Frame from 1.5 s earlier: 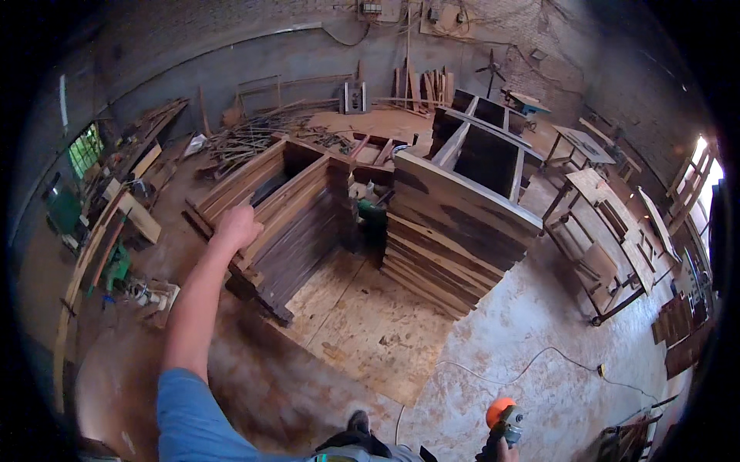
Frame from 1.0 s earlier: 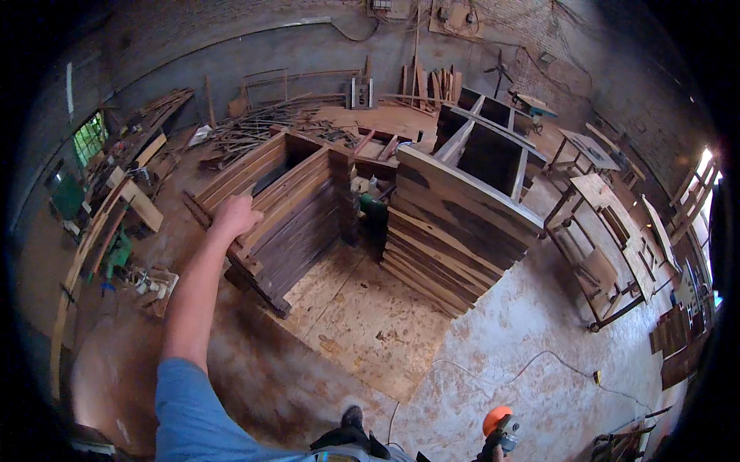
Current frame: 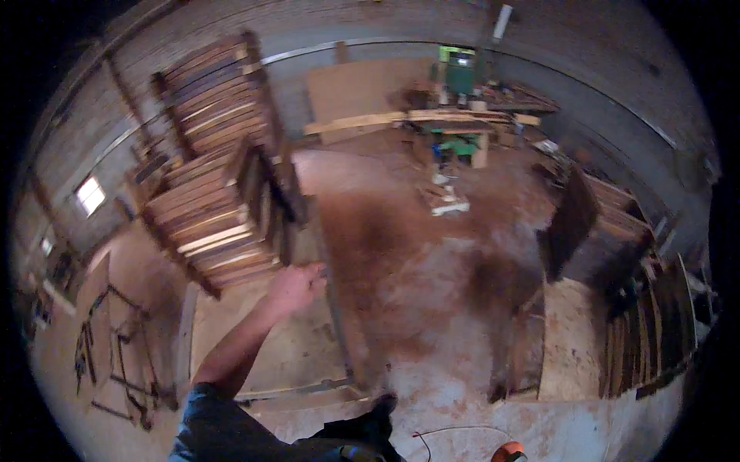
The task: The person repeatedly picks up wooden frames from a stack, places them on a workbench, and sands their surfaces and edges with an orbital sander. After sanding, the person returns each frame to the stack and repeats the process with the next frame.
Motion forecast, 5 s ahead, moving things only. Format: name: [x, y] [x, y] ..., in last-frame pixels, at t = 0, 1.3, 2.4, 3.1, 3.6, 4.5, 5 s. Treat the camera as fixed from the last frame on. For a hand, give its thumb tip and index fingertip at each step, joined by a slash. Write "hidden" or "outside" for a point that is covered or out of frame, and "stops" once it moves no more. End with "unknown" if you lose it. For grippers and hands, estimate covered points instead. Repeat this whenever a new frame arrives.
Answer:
power sander with orange pad: [510, 454] [415, 439] [351, 402] [343, 406] [352, 406] [329, 341] [335, 334]
wooden frame with pale-edged rail: [191, 173] [175, 198] [264, 356] [262, 354] [263, 356] stops
left hand: [319, 283]/[318, 268] [182, 230]/[182, 216] [273, 398]/[272, 386] [272, 396]/[272, 387] [275, 401]/[275, 388] [226, 403]/[223, 396] [230, 409]/[226, 402]
right hand: [512, 436]/[500, 439] [405, 451]/[402, 452] [340, 418]/[354, 414] [331, 422]/[352, 419] [339, 423]/[359, 420] [321, 348]/[333, 352] [325, 342]/[337, 347]

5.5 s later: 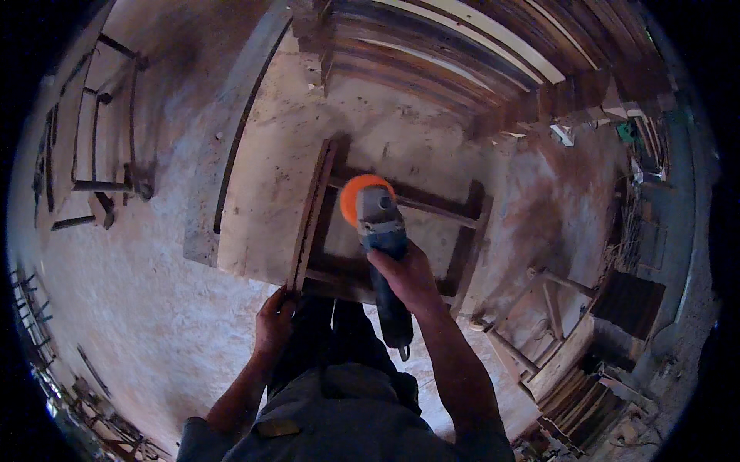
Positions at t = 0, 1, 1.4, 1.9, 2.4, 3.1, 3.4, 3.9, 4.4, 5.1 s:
power sander with orange pad: [380, 230] [348, 301] [472, 329] [484, 372] [485, 369] [444, 333] [453, 327] [480, 256] [413, 232] [379, 217]
wooden frame with pale-edged rail: [391, 245] [385, 245] [393, 246] [434, 246] [398, 240] [390, 236] [389, 238] [395, 244] [384, 235] [375, 237]
left hand: [294, 302]/[289, 288] [282, 304]/[283, 287] [353, 298]/[360, 283] [370, 274]/[374, 246] [383, 195]/[391, 182] [318, 200]/[322, 175] [270, 240]/[262, 229] [286, 277]/[289, 266] [281, 290]/[275, 278] [284, 295]/[284, 285]
right hand: [370, 256]/[379, 247] [350, 335]/[363, 307] [461, 354]/[462, 338] [479, 382]/[470, 376] [477, 383]/[471, 376] [433, 355]/[436, 344] [441, 343]/[446, 336] [473, 265]/[467, 263] [404, 255]/[412, 248] [362, 236]/[375, 238]

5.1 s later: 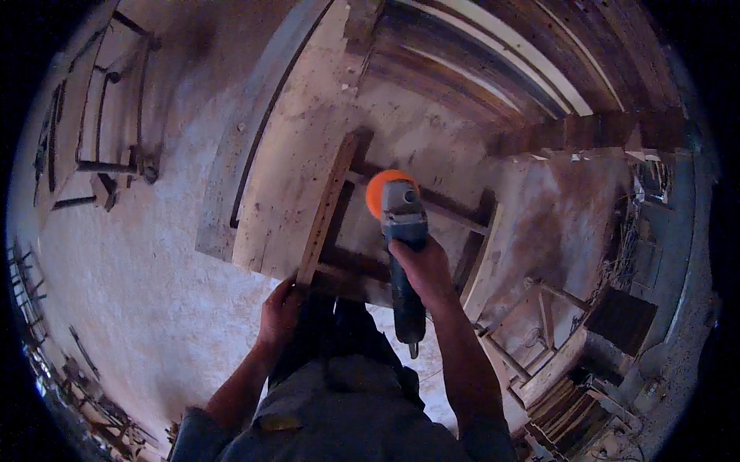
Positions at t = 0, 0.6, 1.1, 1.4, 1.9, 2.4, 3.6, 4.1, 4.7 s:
power sander with orange pad: [404, 224] [353, 297] [472, 359] [466, 390] [456, 403] [440, 427] [485, 440] [481, 434] [470, 434]
wooden frame with pale-edged rail: [395, 243] [398, 244] [402, 241] [397, 234] [408, 240] [570, 280] [630, 327] [633, 343] [630, 339]
left hand: [298, 292]/[297, 282] [263, 282]/[267, 278] [317, 231]/[311, 197] [304, 219]/[287, 196] [312, 221]/[310, 219] [527, 276]/[517, 271] [645, 318]/[643, 306] [642, 347]/[650, 337] [629, 341]/[634, 335]
right hand: [387, 243]/[396, 244] [353, 332]/[368, 302] [457, 376]/[457, 369] [457, 401]/[452, 395] [451, 409]/[440, 403] [438, 431]/[427, 425] [489, 440]/[478, 434] [484, 434]/[475, 426] [472, 434]/[463, 429]

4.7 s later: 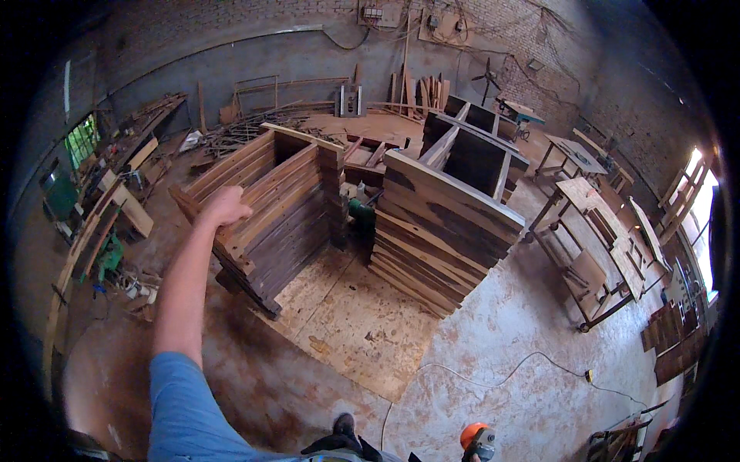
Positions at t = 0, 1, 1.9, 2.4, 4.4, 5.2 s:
power sander with orange pad: [480, 442] [482, 440] outside outside outside outside
left hand: [246, 213]/[238, 201] [232, 338]/[223, 320] unknown
right hand: [476, 453]/[471, 456] [482, 455]/[477, 455] outside outside outside outside

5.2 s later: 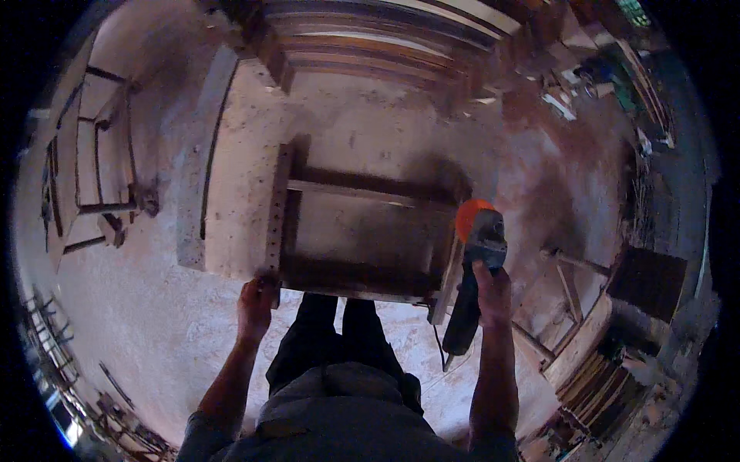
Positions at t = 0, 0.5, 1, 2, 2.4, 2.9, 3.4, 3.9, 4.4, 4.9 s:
power sander with orange pad: [482, 247] [333, 217] [344, 239] [322, 300] [439, 305] [506, 349] [492, 351] [463, 327] [444, 315] [471, 255]
dark wooden frame: [364, 240] [364, 238] [353, 244] [360, 241] [362, 237] [375, 240] [376, 203] [362, 217] [373, 224] [373, 229]
left hand: [269, 285]/[274, 284] [275, 301]/[278, 288] [274, 304]/[281, 292] [273, 310]/[278, 294] [340, 303]/[343, 285] [356, 289]/[356, 267] [350, 166]/[366, 146] [354, 180]/[359, 161] [338, 283]/[347, 257] [277, 277]/[268, 255]
right hand: [471, 264]/[469, 265] [321, 242]/[338, 232] [335, 277]/[354, 262] [323, 333]/[336, 300] [430, 337]/[435, 313] [497, 368]/[491, 359] [484, 369]/[479, 360] [452, 350]/[454, 339] [432, 338]/[439, 327] [465, 270]/[460, 266]

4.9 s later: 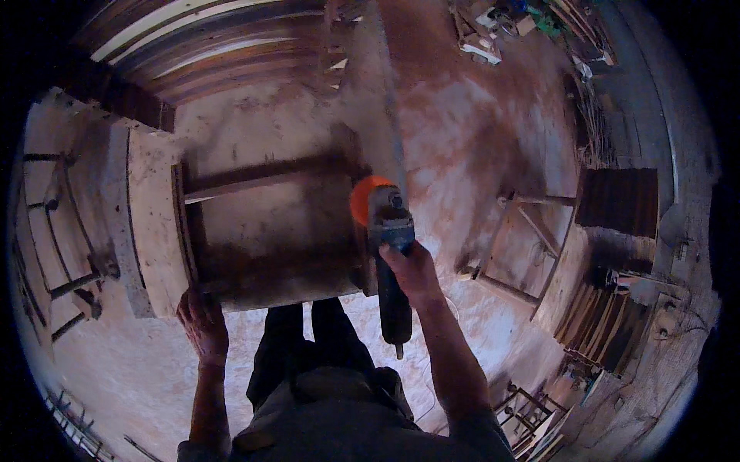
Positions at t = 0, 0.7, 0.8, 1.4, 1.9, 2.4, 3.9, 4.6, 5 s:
power sander with orange pad: [388, 229] [314, 213] [272, 221] [239, 219] [243, 305] [322, 301] [378, 329] [447, 362] [466, 392]
dark wooden frame: [275, 233] [271, 229] [272, 230] [275, 231] [275, 231] [267, 233] [274, 229] [289, 232] [531, 210]
left hand: [213, 304]/[197, 286] [218, 314]/[210, 304] [217, 316]/[214, 310] [222, 320]/[221, 309] [219, 323]/[219, 309] [201, 304]/[196, 292] [214, 242]/[197, 229] [190, 242]/[194, 253] [441, 188]/[426, 196]
right hand: [383, 247]/[382, 243] [307, 240]/[320, 231] [265, 247]/[281, 236] [229, 245]/[248, 233] [252, 337]/[262, 307] [316, 334]/[330, 316] [371, 357]/[377, 344] [441, 372]/[433, 365] [464, 396]/[453, 392]

